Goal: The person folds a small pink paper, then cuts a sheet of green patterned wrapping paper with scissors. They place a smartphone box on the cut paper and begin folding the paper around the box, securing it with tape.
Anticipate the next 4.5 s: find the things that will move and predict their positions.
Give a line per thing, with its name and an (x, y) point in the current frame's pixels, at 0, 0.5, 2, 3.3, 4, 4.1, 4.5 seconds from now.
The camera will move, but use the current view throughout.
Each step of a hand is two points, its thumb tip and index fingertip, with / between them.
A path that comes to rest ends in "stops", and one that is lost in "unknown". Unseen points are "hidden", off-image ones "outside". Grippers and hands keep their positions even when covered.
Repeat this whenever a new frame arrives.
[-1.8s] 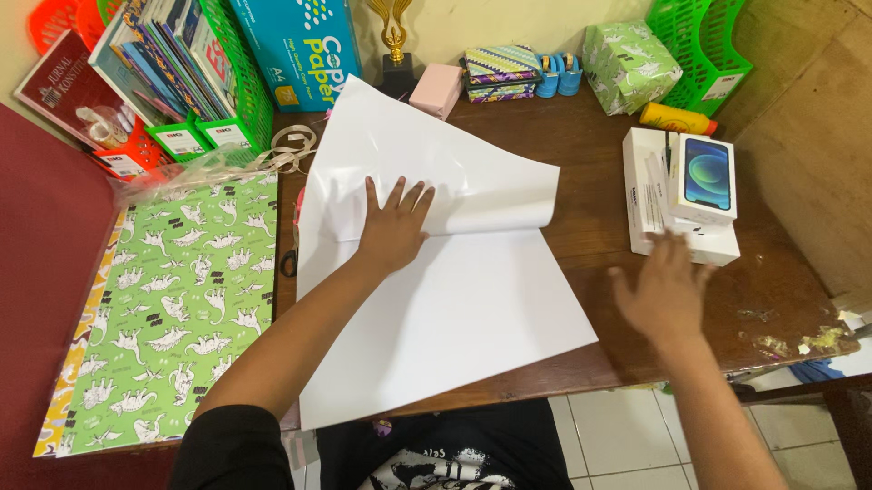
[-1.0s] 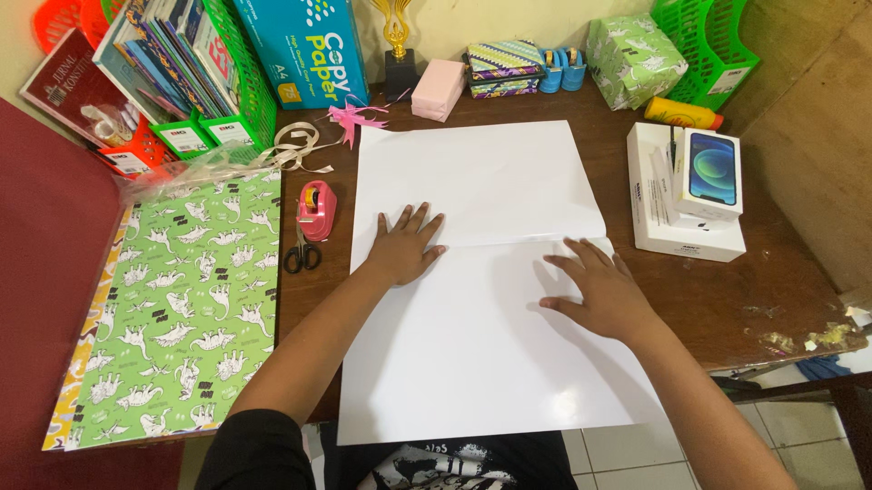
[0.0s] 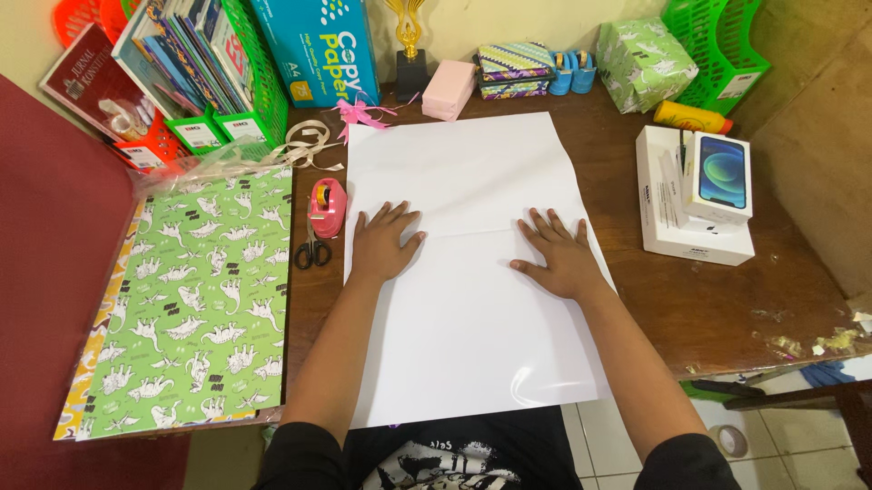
green patterned wrapping paper with white back: (471, 255) (469, 254) (495, 245) (522, 225) (527, 186) (532, 171) (535, 185)
black-handled scissors: (312, 245) (312, 245) (283, 219) (398, 229) (383, 221) (395, 223) (429, 245)
left hand: (422, 235)/(413, 214) (417, 244)/(415, 233) (285, 244)/(265, 235) (410, 246)/(381, 211) (404, 242)/(367, 215) (410, 245)/(380, 216) (440, 267)/(412, 237)
right hand: (510, 264)/(520, 221) (516, 254)/(529, 221) (558, 254)/(620, 218) (600, 124)/(602, 98) (660, 66)/(648, 52) (661, 53)/(641, 38) (558, 67)/(543, 29)

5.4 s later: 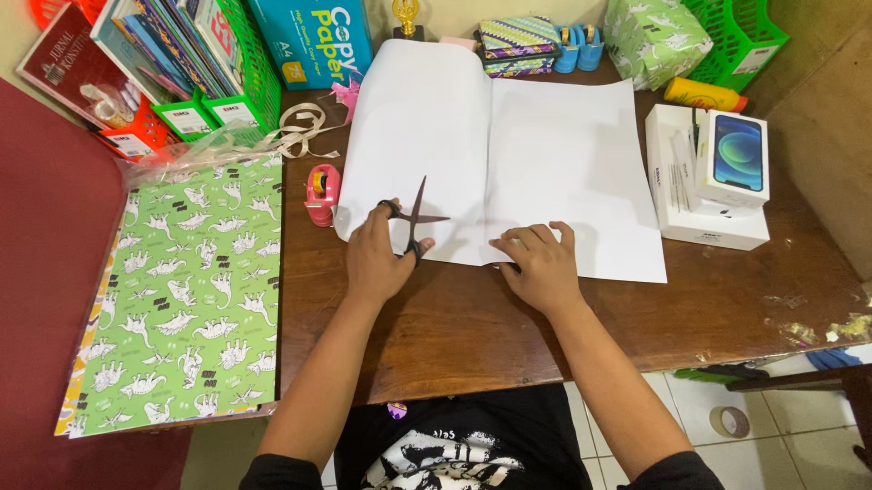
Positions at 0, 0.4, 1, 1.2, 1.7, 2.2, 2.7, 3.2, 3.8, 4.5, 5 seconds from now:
green patterned wrapping paper with white back: (493, 166) (492, 169) (497, 172) (497, 174) (496, 173) (498, 170) (496, 172) (492, 174) (486, 175) stops
black-handled scissors: (413, 219) (481, 301) (484, 301) (483, 281) (484, 272) (487, 273) (485, 272) (485, 267) (479, 258) (478, 252) (475, 247)
left hand: (430, 243)/(392, 210) (483, 325)/(486, 317) (490, 312)/(492, 328) (493, 290)/(492, 306) (492, 280)/(492, 293) (496, 286)/(493, 301) (493, 280)/(495, 299) (493, 278)/(492, 299) (487, 273)/(492, 294) (485, 262)/(493, 288) (482, 258)/(493, 277)
right hand: (507, 261)/(498, 247) (505, 247)/(505, 245) (507, 246)/(508, 242) (505, 253)/(503, 248) (502, 250)/(504, 248) (502, 249)/(500, 248) (501, 258)/(503, 261) (497, 261)/(501, 265) (515, 257)/(492, 218) (516, 262)/(493, 229) (485, 276)/(489, 233)

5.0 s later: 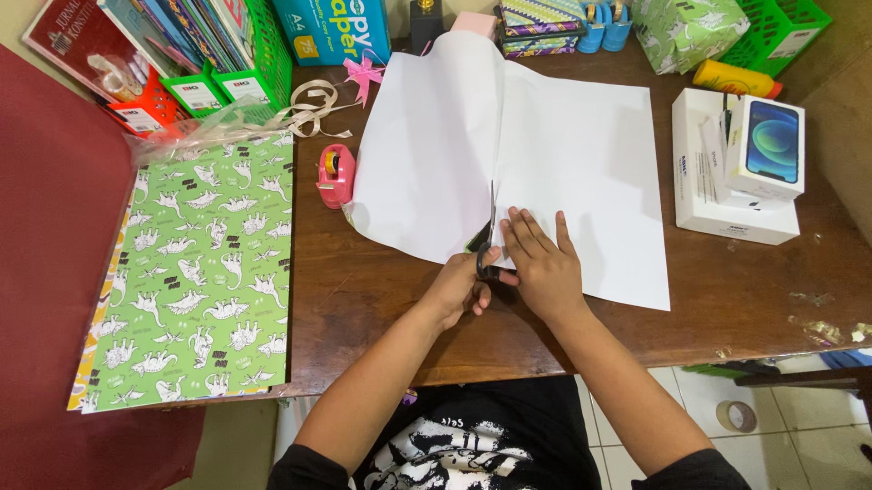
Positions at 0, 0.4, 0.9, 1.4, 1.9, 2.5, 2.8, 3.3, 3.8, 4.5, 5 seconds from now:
green patterned wrapping paper with white back: (501, 167) (503, 167) (503, 165) (513, 170) (520, 170) (505, 166) (503, 166) (501, 166) stops
black-handled scissors: (489, 235) (492, 230) (491, 228) (458, 229) (504, 218) (496, 214) (496, 215) (488, 210) (481, 205) (464, 199) (461, 200)
left hand: (497, 246)/(506, 266) (499, 249)/(505, 265) (492, 245)/(503, 271) (455, 242)/(461, 265) (498, 217)/(508, 259) (501, 218)/(499, 251) (501, 221)/(501, 251) (494, 215)/(491, 247) (487, 209)/(481, 241) (467, 205)/(466, 235) (464, 208)/(458, 229)
right hand: (499, 265)/(504, 221) (514, 253)/(507, 221) (530, 245)/(511, 221) (540, 245)/(519, 219) (555, 245)/(534, 207) (539, 255)/(515, 224) (537, 255)/(514, 224) (530, 260)/(507, 232) (519, 263)/(497, 238) (512, 272)/(488, 247) (506, 271)/(487, 249)

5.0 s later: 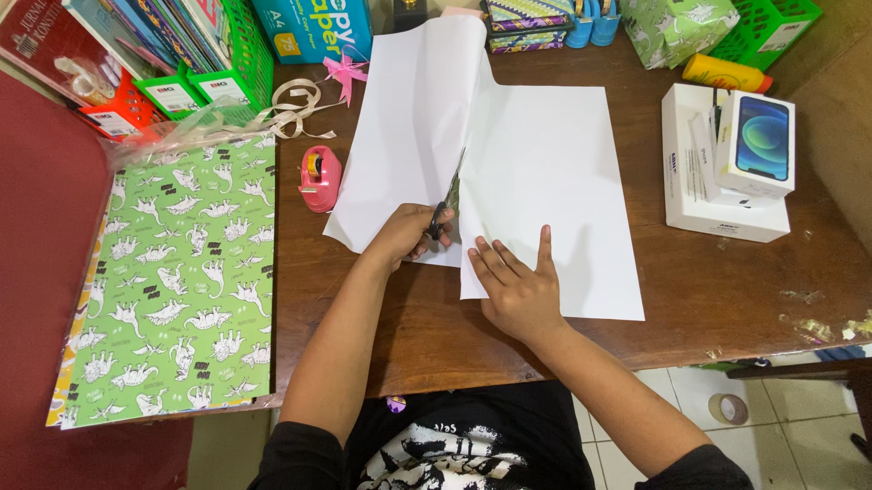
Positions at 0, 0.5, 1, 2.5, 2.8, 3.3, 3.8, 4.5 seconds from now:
green patterned wrapping paper with white back: (484, 166) (484, 170) (494, 174) (499, 181) (503, 177) (503, 175) (508, 176) (529, 187)
black-handled scissors: (448, 201) (444, 205) (458, 214) (458, 195) (461, 188) (463, 182) (467, 169) (462, 171)
left hand: (452, 210)/(447, 231) (457, 211)/(449, 234) (463, 222)/(457, 243) (461, 221)/(440, 231) (464, 215)/(444, 225) (464, 206)/(445, 215) (464, 191)/(450, 199) (460, 194)/(448, 197)
right hand: (496, 273)/(475, 252) (473, 296)/(467, 265) (481, 200)/(511, 162) (478, 217)/(510, 186) (477, 218)/(510, 186) (476, 220)/(509, 187) (475, 221)/(510, 186) (512, 193)/(524, 170)

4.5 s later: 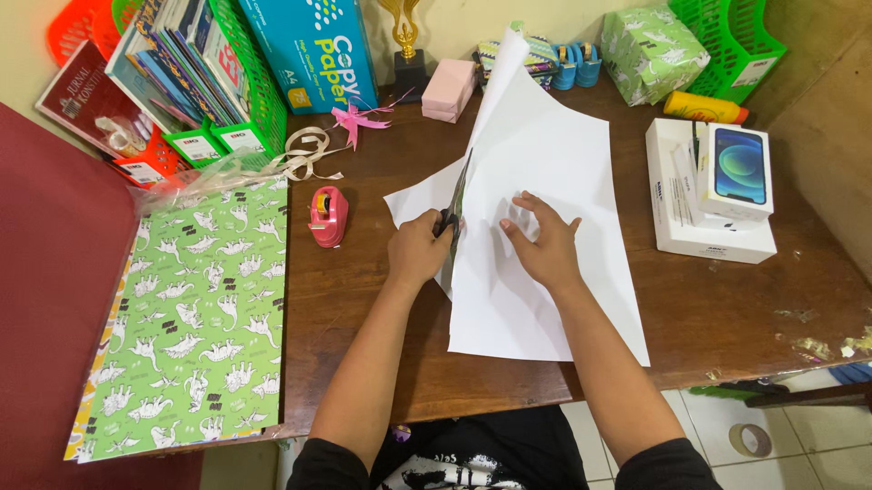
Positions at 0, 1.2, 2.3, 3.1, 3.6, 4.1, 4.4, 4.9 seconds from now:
green patterned wrapping paper with white back: (518, 218) (521, 204) (530, 269) (556, 263) (557, 259) (548, 267) (544, 269) (532, 269)
black-handled scissors: (455, 204) (451, 228) (470, 233) (474, 225) (478, 217) (478, 219) (474, 218) (470, 219)
left hand: (454, 225)/(444, 228) (452, 238)/(446, 229) (464, 256)/(452, 265) (456, 251)/(451, 239) (463, 248)/(456, 234) stops
right hand: (502, 223)/(513, 202) (573, 125)/(595, 84) (577, 97)/(566, 74) (556, 99)/(561, 76) (540, 106)/(544, 83) (522, 116)/(525, 93) (509, 124)/(512, 98) (498, 134)/(510, 116)

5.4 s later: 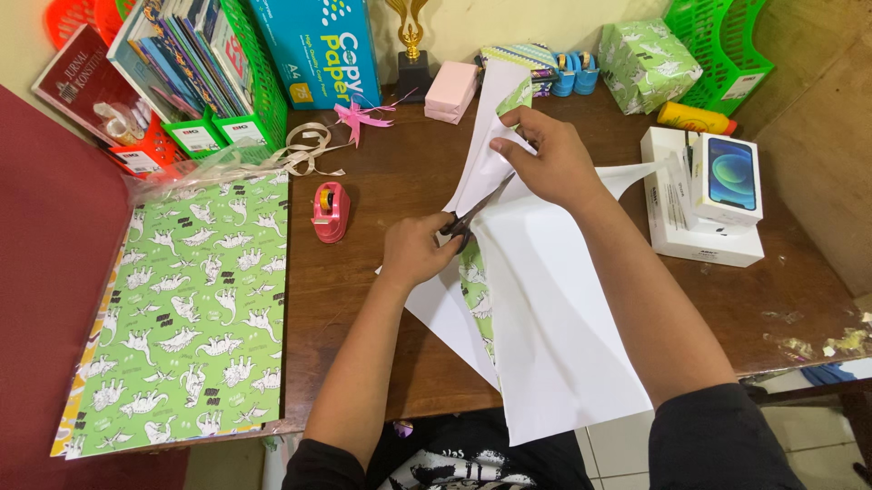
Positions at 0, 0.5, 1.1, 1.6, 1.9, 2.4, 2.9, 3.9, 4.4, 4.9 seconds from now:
green patterned wrapping paper with white back: (529, 265) (527, 267) (527, 273) (528, 273) (527, 279) (520, 284) (522, 285) (567, 264) (567, 269) (575, 262)
black-handled scissors: (467, 216) (465, 220) (470, 210) (472, 211) (469, 218) (466, 217) (469, 214) (434, 194) (441, 214) (409, 188)
left hand: (460, 240)/(453, 226) (463, 244)/(452, 231) (465, 244)/(452, 219) (460, 245)/(446, 218) (461, 246)/(448, 219) (453, 242)/(447, 221) (452, 242)/(445, 223) (450, 225)/(418, 201) (455, 247)/(413, 209) (409, 213)/(380, 180)
right hand: (495, 145)/(506, 130) (485, 176)/(501, 133) (523, 184)/(530, 155) (519, 191)/(526, 139) (515, 199)/(512, 147) (502, 210)/(507, 158) (494, 217)/(498, 164) (570, 161)/(575, 153) (567, 197)/(572, 199) (549, 208)/(566, 167)

